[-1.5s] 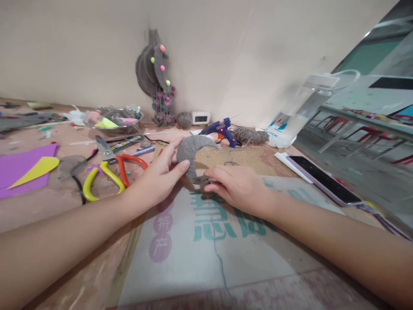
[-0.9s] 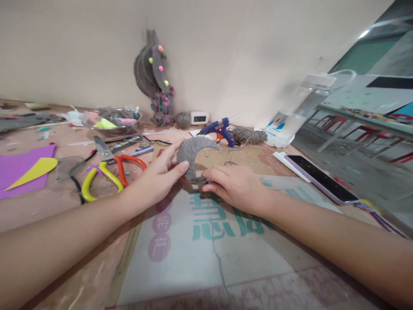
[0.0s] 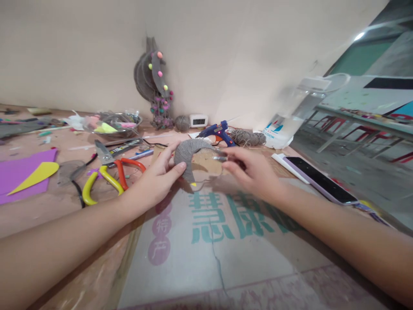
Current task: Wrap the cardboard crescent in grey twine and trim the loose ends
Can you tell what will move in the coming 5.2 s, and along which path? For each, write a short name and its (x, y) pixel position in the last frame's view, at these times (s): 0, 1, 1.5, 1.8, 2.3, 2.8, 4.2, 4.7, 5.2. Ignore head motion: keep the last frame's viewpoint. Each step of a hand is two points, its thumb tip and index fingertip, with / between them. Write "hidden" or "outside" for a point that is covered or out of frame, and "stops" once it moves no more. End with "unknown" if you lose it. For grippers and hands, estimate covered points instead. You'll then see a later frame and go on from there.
twine-wrapped cardboard crescent: (185, 152) (187, 154) (184, 151) (184, 153) (183, 153) (185, 154) (182, 146) (178, 148) (173, 150)
small pink thread snips: (222, 156) (200, 184) (220, 148) (206, 151) (209, 176) (205, 178) (210, 159) (207, 162) (207, 162)
left hand: (189, 162)/(185, 140) (191, 165)/(189, 143) (188, 162)/(182, 140) (187, 161)/(182, 138) (188, 160)/(184, 140) (190, 162)/(186, 141) (184, 159)/(182, 137) (184, 155)/(177, 139) (180, 152)/(175, 140)
right hand: (223, 162)/(218, 153) (203, 191)/(203, 181) (225, 156)/(219, 145) (220, 159)/(209, 149) (208, 183)/(205, 171) (205, 185)/(204, 176) (219, 157)/(211, 144) (232, 161)/(231, 163) (202, 211)/(180, 211)

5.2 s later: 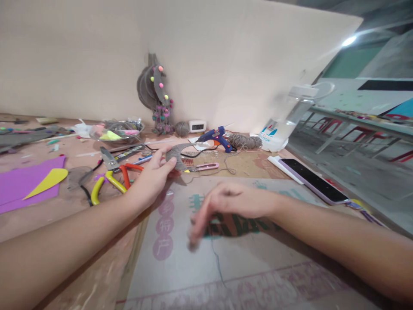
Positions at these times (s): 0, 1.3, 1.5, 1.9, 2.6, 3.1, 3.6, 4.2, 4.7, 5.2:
twine-wrapped cardboard crescent: (174, 155) (187, 154) (187, 153) (186, 153) (190, 156) (189, 154) (184, 149) (183, 166) (169, 158) (169, 155)
loose grey twine strand: (201, 175) (201, 186) (205, 180) (204, 181) (205, 181) (205, 179) (209, 177) (205, 183) (208, 179) (208, 176)
left hand: (180, 157)/(176, 146) (193, 168)/(190, 143) unknown
right hand: (201, 210)/(181, 211) (204, 180)/(205, 183) (208, 172)/(204, 168) (206, 178)/(202, 177) (208, 178)/(210, 184) (209, 177)/(210, 184) (214, 169)/(215, 173) (205, 185)/(206, 189) (215, 169)/(219, 176) (215, 167)/(217, 171)

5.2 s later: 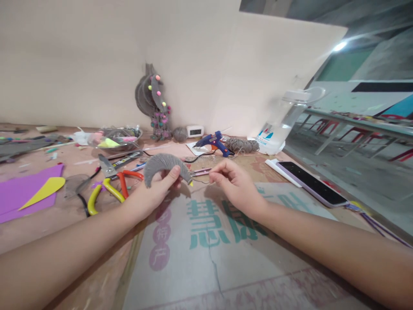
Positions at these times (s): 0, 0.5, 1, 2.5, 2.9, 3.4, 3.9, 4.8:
blue hot glue gun: (212, 140) (212, 140) (212, 140) (220, 128) (241, 147) (226, 186) (225, 187) (223, 189)
loose grey twine strand: (204, 182) (196, 183) (195, 189) (183, 202) stops
right hand: (211, 173)/(213, 176) (204, 186)/(202, 177) (202, 190)/(198, 187) (216, 137)/(216, 140) (228, 158)/(225, 161) (216, 196)/(222, 193) (214, 198)/(224, 194) (214, 198)/(216, 193)

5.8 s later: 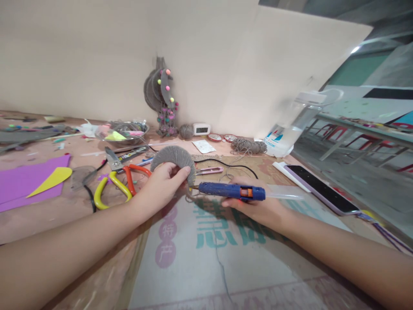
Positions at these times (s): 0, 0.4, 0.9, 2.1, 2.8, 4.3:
blue hot glue gun: (232, 190) (232, 192) (232, 192) (233, 191) (249, 164) (219, 138)
right hand: (221, 200)/(227, 200) (220, 204)/(229, 201) (220, 203)/(229, 201) (222, 200)/(232, 200) (237, 171)/(241, 181) (199, 199)/(206, 191)

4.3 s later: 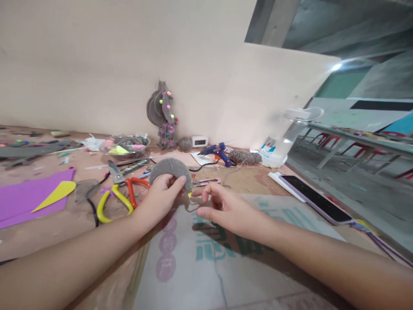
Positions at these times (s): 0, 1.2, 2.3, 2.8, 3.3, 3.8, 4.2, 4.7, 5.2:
twine-wrapped cardboard crescent: (172, 167) (181, 173) (182, 172) (182, 172) (183, 172) (184, 172) (181, 170) (182, 170) (187, 174)
loose grey twine strand: (192, 208) (196, 210) (199, 209) (204, 199) (199, 208) (199, 209) (201, 200) (201, 200) (203, 203)
left hand: (188, 176)/(183, 190) (194, 186)/(187, 200) (196, 186)/(189, 202) (196, 185)/(190, 201) (197, 186)/(191, 201) (198, 185)/(191, 200) (196, 181)/(188, 196) (196, 182)/(187, 197) (198, 188)/(189, 204)
right hand: (198, 210)/(204, 202) (200, 203)/(201, 206) (205, 204)/(204, 209) (211, 189)/(214, 195) (199, 204)/(200, 202) (202, 202)/(203, 214) (208, 191)/(201, 184) (211, 192)/(207, 198) (206, 194)/(204, 197)

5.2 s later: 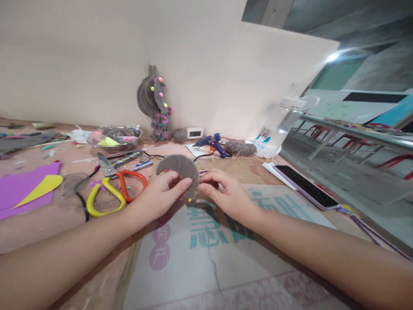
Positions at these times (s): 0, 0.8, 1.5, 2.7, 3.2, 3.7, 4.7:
twine-wrapped cardboard crescent: (181, 164) (183, 168) (176, 156) stops
blue hot glue gun: (210, 141) (210, 141) (210, 141) (210, 141) (210, 141) (216, 149) (236, 177)
loose grey twine strand: (197, 194) (193, 194) (195, 196) (206, 200) stops
left hand: (192, 179)/(183, 195) (188, 183)/(196, 183) (184, 167)/(187, 173) (187, 167)/(182, 177) (187, 166)/(182, 178) (186, 168)/(183, 176) (182, 169)/(180, 173)
right hand: (200, 185)/(198, 187) (198, 190)/(191, 194) (202, 193)/(194, 178) outside/(286, 279) unknown

